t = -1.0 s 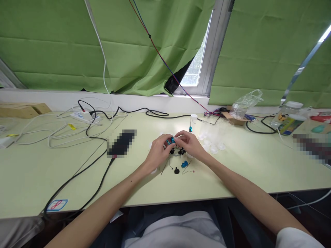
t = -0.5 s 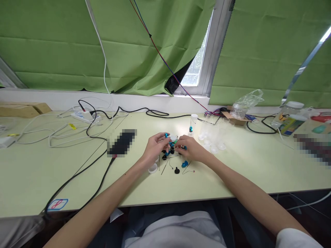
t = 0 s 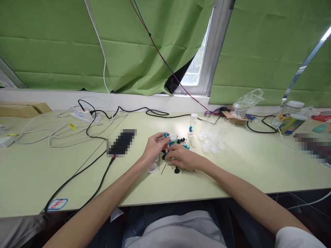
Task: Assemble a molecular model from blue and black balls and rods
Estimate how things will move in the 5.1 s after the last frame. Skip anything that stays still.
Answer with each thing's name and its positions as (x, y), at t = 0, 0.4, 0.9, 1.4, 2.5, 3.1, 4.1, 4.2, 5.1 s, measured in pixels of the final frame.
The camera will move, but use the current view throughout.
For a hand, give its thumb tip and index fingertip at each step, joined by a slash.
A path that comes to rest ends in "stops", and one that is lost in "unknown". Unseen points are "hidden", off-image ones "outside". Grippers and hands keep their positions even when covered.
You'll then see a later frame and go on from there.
thin gray bond rod: (164, 168) (164, 167) (164, 167) (165, 166) (165, 163) (171, 151) (174, 136) (174, 136) (174, 140)
left hand: (173, 137)/(171, 136) (173, 136)/(171, 136) (174, 137)/(171, 136) (174, 136)/(171, 136) (173, 136)/(171, 136) (172, 136)/(169, 135) (169, 139)/(171, 135) stops
right hand: (169, 164)/(165, 162) (169, 164)/(167, 163) (168, 166)/(169, 163) (169, 165)/(169, 163) (170, 163)/(172, 163) (173, 151)/(175, 152) (179, 135)/(179, 138) stops

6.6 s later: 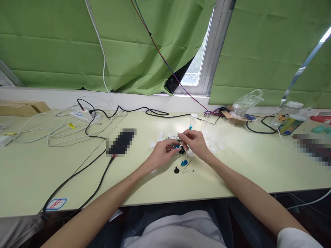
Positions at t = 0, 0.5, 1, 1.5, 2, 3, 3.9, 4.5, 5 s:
blue atom ball: (177, 147) (177, 145) (169, 136) (169, 136) (168, 135) (169, 138) (168, 137) stops
thin gray bond rod: (179, 140) (179, 138) (169, 127) (169, 127) (168, 126) (171, 129) (170, 129) (167, 126) (168, 127)
left hand: (180, 148)/(182, 148) (181, 148)/(183, 146) (175, 138)/(173, 135) (175, 137)/(173, 135) (174, 137)/(172, 135) (175, 139)/(173, 136) (172, 139)/(171, 136) stops
right hand: (179, 135)/(182, 141) (180, 133)/(180, 139) (178, 147)/(178, 149) (179, 152)/(178, 156) (180, 151)/(179, 155) (177, 145)/(177, 149) (172, 146)/(172, 148) (177, 146)/(175, 147) (177, 146)/(175, 148)

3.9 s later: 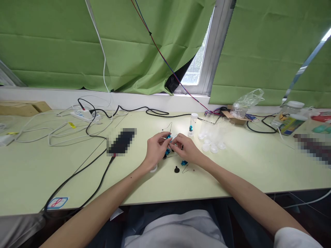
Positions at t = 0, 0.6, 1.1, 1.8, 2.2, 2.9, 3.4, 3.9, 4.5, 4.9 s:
blue atom ball: (169, 136) (167, 134) (168, 134) (168, 135) (168, 135) (172, 142) stops
thin gray bond rod: (171, 128) (167, 125) (169, 126) (169, 126) (169, 126) (174, 133) (174, 133) (175, 133) stops
thin gray bond rod: (171, 143) hidden hidden hidden hidden (178, 139) (177, 140) stops
left hand: (172, 138)/(171, 135) (170, 135)/(169, 133) (172, 136)/(170, 133) (172, 136)/(171, 134) (173, 136)/(171, 134) (179, 143)/(177, 142) (178, 144)/(177, 142) (179, 144)/(177, 142) (179, 144)/(178, 143) (180, 146)/(180, 144)
right hand: (172, 145)/(173, 148) (177, 146)/(175, 146) (178, 146)/(175, 147) (178, 146)/(175, 148) (177, 143)/(176, 145) (178, 134)/(180, 137) (179, 136)/(180, 137) (180, 134)/(181, 138) (178, 134)/(183, 142) (177, 138)/(181, 144)

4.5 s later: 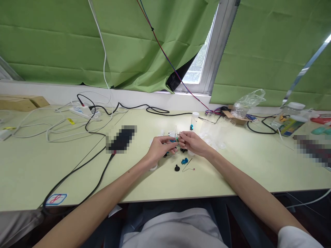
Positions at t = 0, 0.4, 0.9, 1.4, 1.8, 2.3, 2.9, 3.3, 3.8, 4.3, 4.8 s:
blue atom ball: (174, 141) (174, 142) (175, 143) (174, 143) (173, 142) (171, 140) (170, 138) (168, 137) (166, 135) (164, 134) (168, 138)
thin gray bond rod: (176, 132) (177, 132) (178, 133) (178, 133) (178, 133) (177, 133) (168, 129) (166, 129) (166, 128) (162, 126) (167, 130)
thin gray bond rod: (178, 140) (177, 141) hidden hidden hidden hidden (173, 141) (171, 143) (170, 142) (172, 139) (176, 132)
left hand: (179, 143)/(178, 141) (180, 145)/(180, 143) (182, 145)/(182, 144) (182, 146)/(181, 145) (182, 147)/(181, 146) (183, 146)/(180, 146) (176, 138)/(172, 137) (174, 137)/(170, 135) (174, 136)/(170, 135) (169, 133)/(166, 132) (174, 137)/(171, 136)
right hand: (179, 133)/(183, 140) (178, 137)/(182, 142) (178, 139)/(181, 145) (178, 141)/(181, 146) (177, 142)/(181, 147) (178, 143)/(182, 148) (175, 141)/(181, 147) (171, 146)/(179, 153) (171, 145)/(179, 152) (175, 141)/(176, 147) (181, 132)/(180, 136)

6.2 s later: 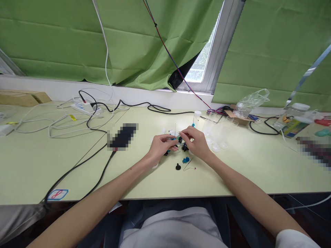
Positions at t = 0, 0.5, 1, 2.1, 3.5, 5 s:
thin gray bond rod: (175, 130) (175, 130) (175, 130) (172, 128) stops
left hand: (181, 140)/(178, 139) (180, 140)/(178, 139) (181, 140)/(178, 139) (179, 137)/(175, 136) (176, 136)/(173, 133) (175, 140)/(173, 137)

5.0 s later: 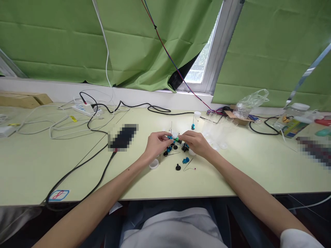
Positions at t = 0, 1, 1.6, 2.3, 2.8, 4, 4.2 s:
right hand: (184, 138)/(178, 139) (178, 137)/(177, 137) (180, 133)/(180, 138) (182, 132)/(180, 135) (182, 131)/(178, 134) (180, 141)/(175, 138) (180, 141)/(176, 139)

